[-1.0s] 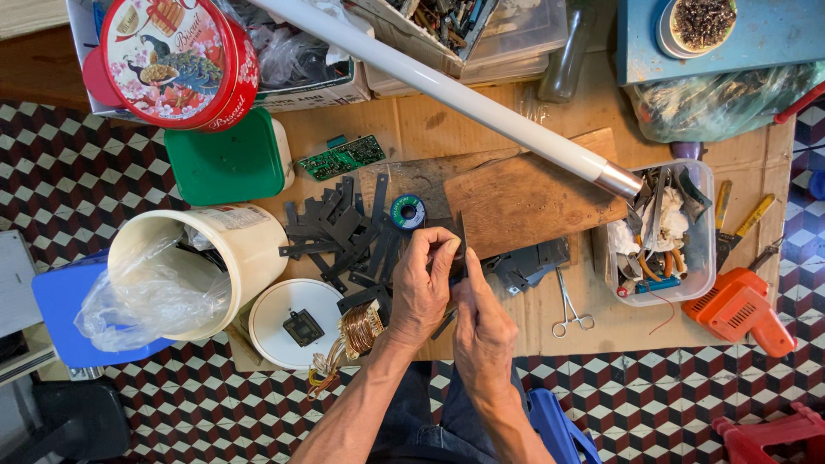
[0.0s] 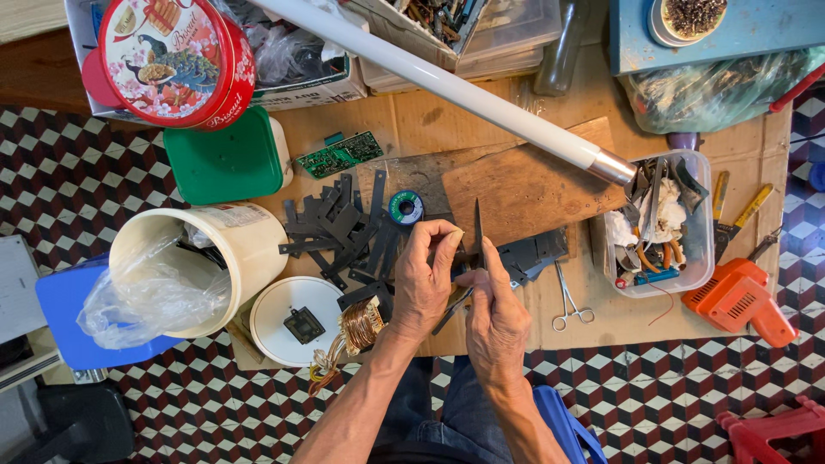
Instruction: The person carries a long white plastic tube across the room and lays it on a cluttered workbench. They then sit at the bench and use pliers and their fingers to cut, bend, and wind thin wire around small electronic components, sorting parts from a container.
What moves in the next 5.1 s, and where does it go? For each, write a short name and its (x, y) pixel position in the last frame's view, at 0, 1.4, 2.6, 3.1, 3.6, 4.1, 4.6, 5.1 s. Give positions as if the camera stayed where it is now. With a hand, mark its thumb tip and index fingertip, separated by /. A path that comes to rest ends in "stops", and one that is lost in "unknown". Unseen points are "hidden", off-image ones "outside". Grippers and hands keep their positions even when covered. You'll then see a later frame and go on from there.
thin metal file: (478, 229) (461, 235) (567, 283) (643, 196) hidden hidden hidden hidden
short thin wire piece: (463, 236) (459, 236) (463, 231) (519, 257) (516, 253) (513, 249) (510, 245) (528, 285)
left hand: (456, 238)/(452, 233) (453, 237)/(448, 233) (454, 228)/(455, 226) (514, 255)/(514, 254) (595, 214)/(588, 214) (588, 221)/(590, 214) (509, 274)/(507, 269) (505, 315)/(522, 288)
right hand: (480, 282)/(489, 240) (464, 281)/(472, 240) (567, 309)/(584, 272) (636, 208)/(640, 188) (585, 180)/(566, 175) (575, 164)/(558, 165) (663, 239)/(654, 229) (547, 283)/(546, 263)

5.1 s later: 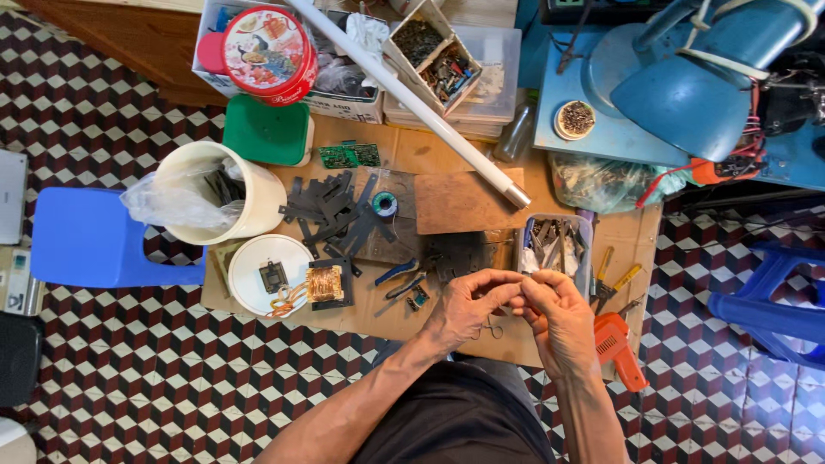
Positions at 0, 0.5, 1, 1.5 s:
short thin wire piece: (523, 280) (576, 229) (589, 227) (585, 229)
left hand: (509, 287)/(520, 280) (570, 240)/(573, 228) (591, 235)/(590, 223) (577, 230)/(576, 231)
right hand: (534, 283)/(535, 274) (591, 234)/(589, 225) (594, 230)/(589, 222) (594, 237)/(587, 230)

